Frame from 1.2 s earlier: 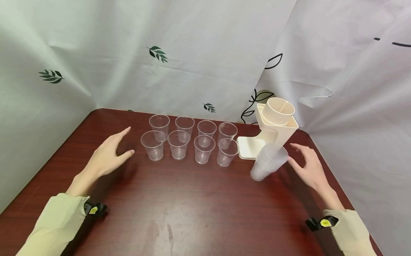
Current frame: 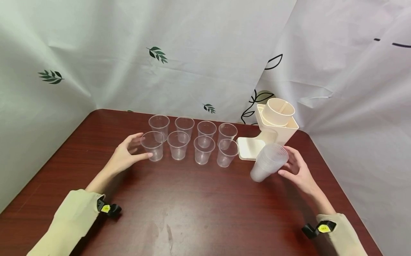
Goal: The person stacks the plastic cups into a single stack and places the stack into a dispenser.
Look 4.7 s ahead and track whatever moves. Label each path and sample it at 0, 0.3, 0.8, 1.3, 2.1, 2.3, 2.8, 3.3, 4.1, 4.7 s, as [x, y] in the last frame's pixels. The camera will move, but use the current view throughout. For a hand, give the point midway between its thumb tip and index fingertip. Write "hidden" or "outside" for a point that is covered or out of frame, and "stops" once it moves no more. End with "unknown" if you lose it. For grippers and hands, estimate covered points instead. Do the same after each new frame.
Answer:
clear plastic cup: [153, 146] [153, 146] [153, 146] [154, 147] [152, 142] [152, 140] [156, 137] [163, 134] [181, 130] [200, 130]
left hand: [141, 144] [144, 145] [146, 146] [146, 145] [145, 139] [145, 137] [149, 133] [156, 130] [174, 127] [194, 125]
right hand: [281, 160] [274, 162] [269, 161] stops

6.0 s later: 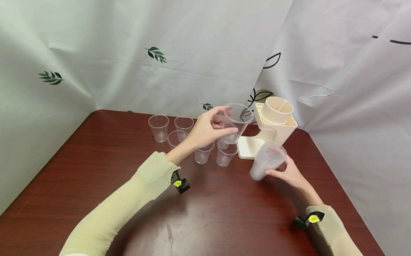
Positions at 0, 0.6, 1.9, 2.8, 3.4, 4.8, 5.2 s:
clear plastic cup: [236, 123] [253, 123] [283, 134] [283, 143] [279, 147] [272, 156] [272, 156]
left hand: [232, 118] [251, 119] [280, 128] [281, 138] [277, 141] [270, 149] [271, 148]

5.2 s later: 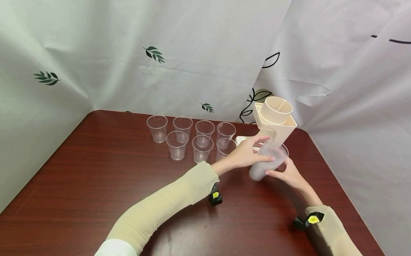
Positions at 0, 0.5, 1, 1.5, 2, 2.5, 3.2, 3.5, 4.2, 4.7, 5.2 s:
left hand: [270, 148] [270, 148] [269, 148] [265, 147] [255, 137] [241, 124] [206, 106] [189, 107] [159, 105] [149, 110] [147, 115]

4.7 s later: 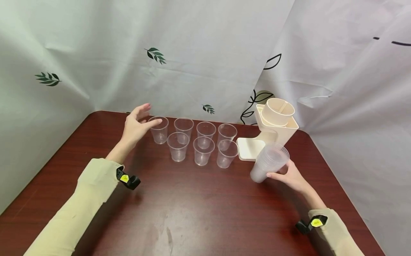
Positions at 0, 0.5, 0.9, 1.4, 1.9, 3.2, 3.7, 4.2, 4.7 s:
clear plastic cup: [159, 130] [159, 130] [159, 130] [160, 130] [160, 130] [157, 126] [157, 121] [159, 119] [162, 115]
left hand: [150, 111] [148, 116] [149, 120] [152, 123] [154, 125] [151, 122] [151, 116] [153, 113] [157, 109]

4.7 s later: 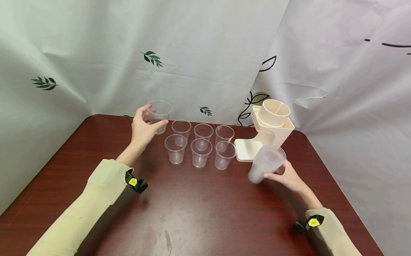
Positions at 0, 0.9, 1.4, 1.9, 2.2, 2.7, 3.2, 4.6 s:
clear plastic cup: [159, 117] [172, 114] [180, 115] [189, 117] [195, 119] [206, 120] [217, 123] [249, 128]
left hand: [154, 112] [167, 109] [176, 110] [186, 112] [192, 113] [203, 115] [214, 118] [248, 122]

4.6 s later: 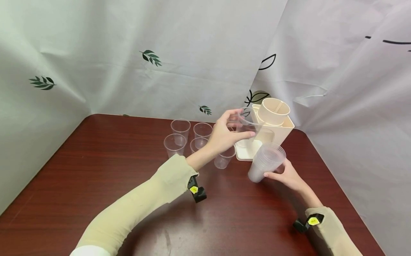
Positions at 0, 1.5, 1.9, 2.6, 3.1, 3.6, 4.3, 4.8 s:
clear plastic cup: [249, 127] [281, 131] [283, 135] [279, 143] [277, 146] [274, 150] [273, 153] [270, 157]
left hand: [247, 121] [278, 127] [281, 131] [278, 138] [275, 141] [274, 145] [273, 147] [271, 150]

